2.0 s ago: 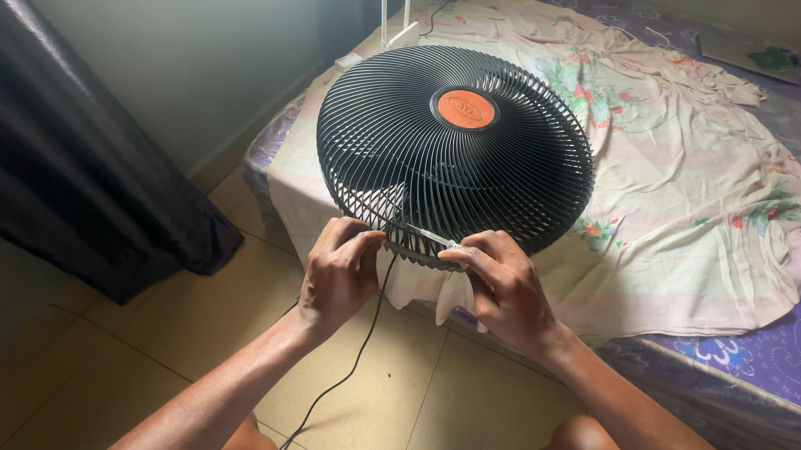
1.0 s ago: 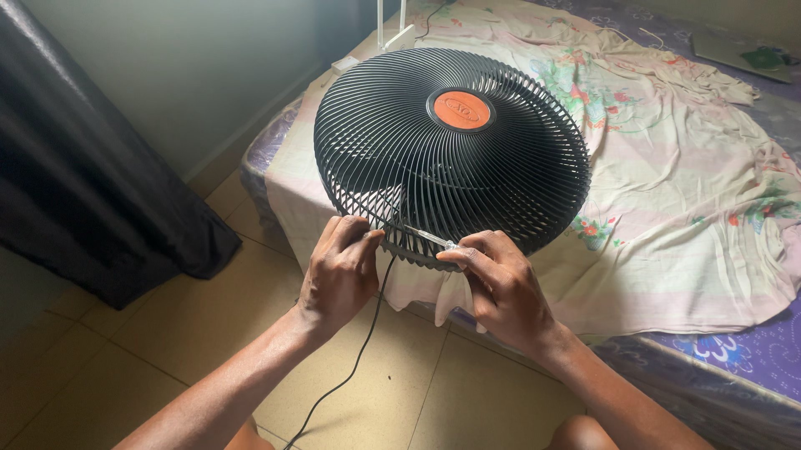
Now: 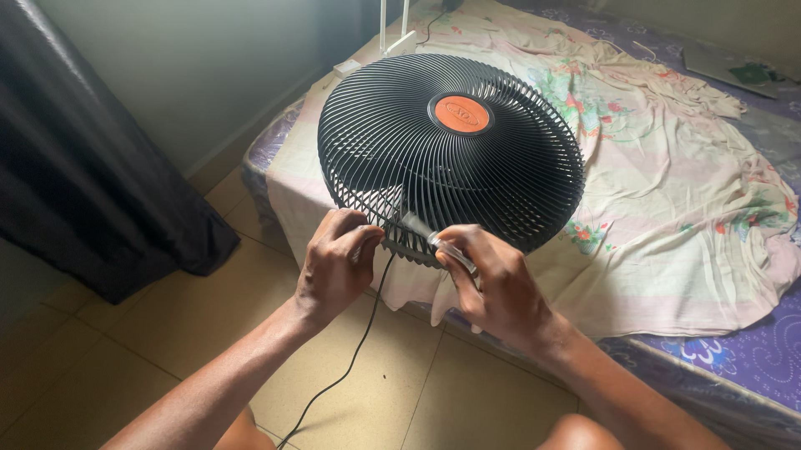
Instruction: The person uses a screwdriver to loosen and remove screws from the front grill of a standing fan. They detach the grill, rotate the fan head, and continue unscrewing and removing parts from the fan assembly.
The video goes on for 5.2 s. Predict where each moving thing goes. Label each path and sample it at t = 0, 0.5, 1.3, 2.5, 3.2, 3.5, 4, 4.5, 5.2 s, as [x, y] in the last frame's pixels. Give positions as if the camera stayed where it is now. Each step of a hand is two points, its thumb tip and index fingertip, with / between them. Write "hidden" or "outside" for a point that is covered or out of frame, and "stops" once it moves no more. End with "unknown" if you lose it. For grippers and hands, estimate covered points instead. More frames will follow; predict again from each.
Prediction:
small clear-handled screwdriver: [437, 241] [421, 209] [405, 216] [385, 204] [388, 203] [386, 203] [382, 211] stops
right hand: [441, 257]/[444, 239] [414, 212]/[422, 202] [397, 216]/[408, 210] [379, 192]/[387, 183] [386, 195]/[394, 190] [388, 193]/[383, 181] [387, 199]/[379, 193] [377, 209]/[393, 195] [377, 197]/[393, 190]

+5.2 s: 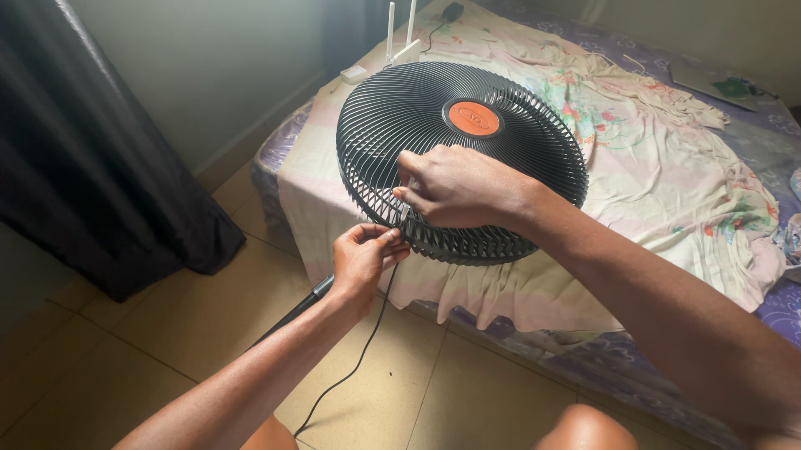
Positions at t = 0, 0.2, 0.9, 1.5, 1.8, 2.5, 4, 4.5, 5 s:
small clear-handled screwdriver: [405, 206] [408, 206] [407, 205] [407, 206] [407, 201] [409, 199] [401, 196] [401, 190] [401, 187]
left hand: [393, 229]/[394, 232] [394, 230]/[393, 232] [407, 237]/[388, 228] stops
right hand: [400, 193]/[415, 187] [397, 196]/[409, 186] [395, 195]/[416, 184] [394, 194]/[404, 184] [393, 187]/[416, 178] [406, 189]/[403, 179] [386, 192]/[421, 190] stops

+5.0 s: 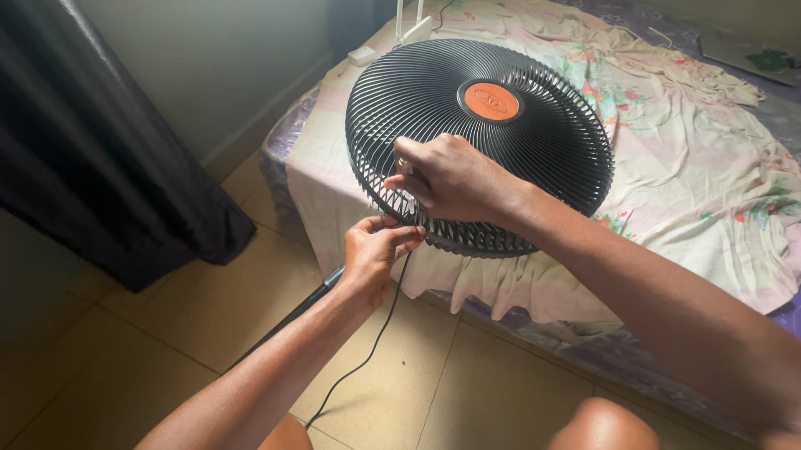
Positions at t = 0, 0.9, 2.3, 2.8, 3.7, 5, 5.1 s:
small clear-handled screwdriver: [407, 175] [445, 178] [559, 127] [590, 151] outside outside outside
black standing fan with orange badge: [478, 148] [467, 155] [467, 155] [463, 145] [481, 117] stops
left hand: [417, 229]/[401, 220] [399, 354]/[398, 351] [361, 214]/[354, 188] [396, 184]/[391, 175] outside outside outside
right hand: [388, 182]/[406, 172] [448, 163]/[456, 166] [534, 132]/[555, 144] [561, 152]/[582, 162] outside outside outside

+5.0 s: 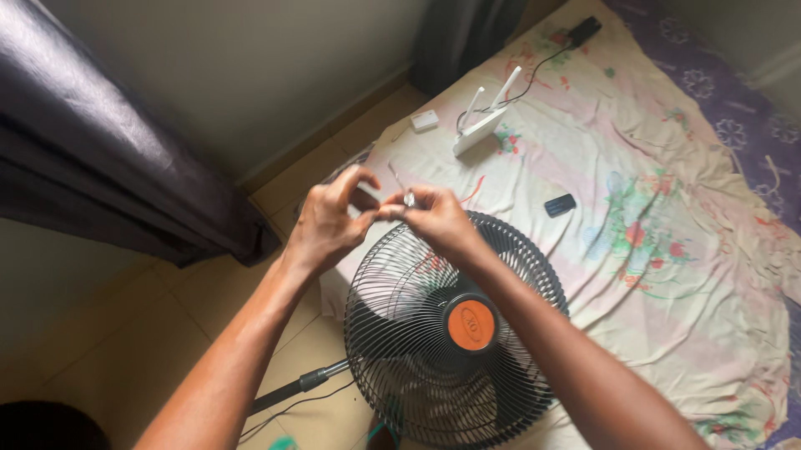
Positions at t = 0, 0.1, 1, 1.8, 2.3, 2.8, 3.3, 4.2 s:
small clear-handled screwdriver: [407, 195] [408, 183] [408, 163] [437, 247] [449, 289] [435, 251] [413, 228] [404, 223]
black standing fan with orange badge: [457, 330] [457, 330] [457, 330] [475, 327] [470, 344] [467, 341] stops
left hand: [387, 210]/[371, 186] [388, 198]/[372, 176] [372, 199]/[359, 177] [388, 289]/[375, 257] [395, 325]/[377, 278] [410, 287]/[389, 258] [415, 276]/[405, 247] [415, 277]/[406, 247]
right hand: [389, 208]/[384, 206] [386, 197]/[383, 194] [391, 177]/[394, 178] [424, 246]/[428, 243] [437, 287]/[440, 284] [429, 259]/[425, 253] [413, 243]/[413, 238] [413, 248]/[410, 241]

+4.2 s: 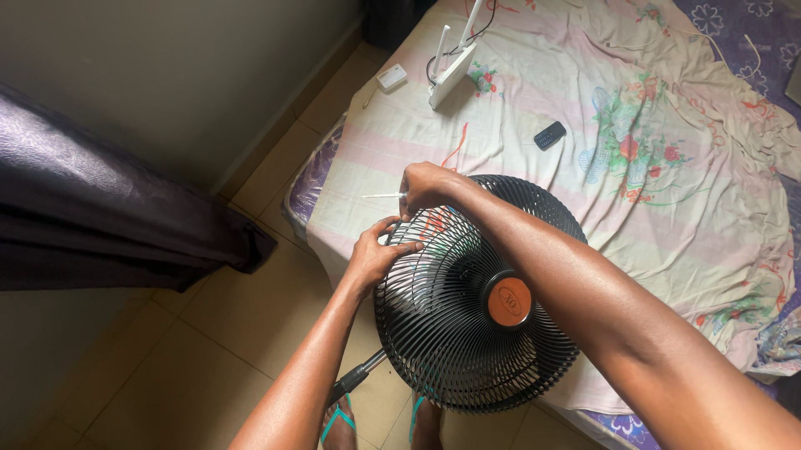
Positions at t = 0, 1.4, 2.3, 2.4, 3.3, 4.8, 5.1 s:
small clear-handled screwdriver: [394, 195] [393, 196] [386, 193] [385, 194] [398, 179] [424, 229] [424, 229]
left hand: [421, 249]/[403, 220] [407, 233]/[404, 221] [411, 246]/[403, 220] [411, 245]/[401, 219] [409, 244]/[400, 220] [416, 244]/[398, 225] [417, 244]/[398, 225]
right hand: [410, 219]/[405, 212] [408, 217]/[407, 210] [406, 207]/[411, 201] [406, 208]/[411, 201] [407, 197]/[415, 192] [426, 236]/[424, 225] [425, 235]/[424, 225]

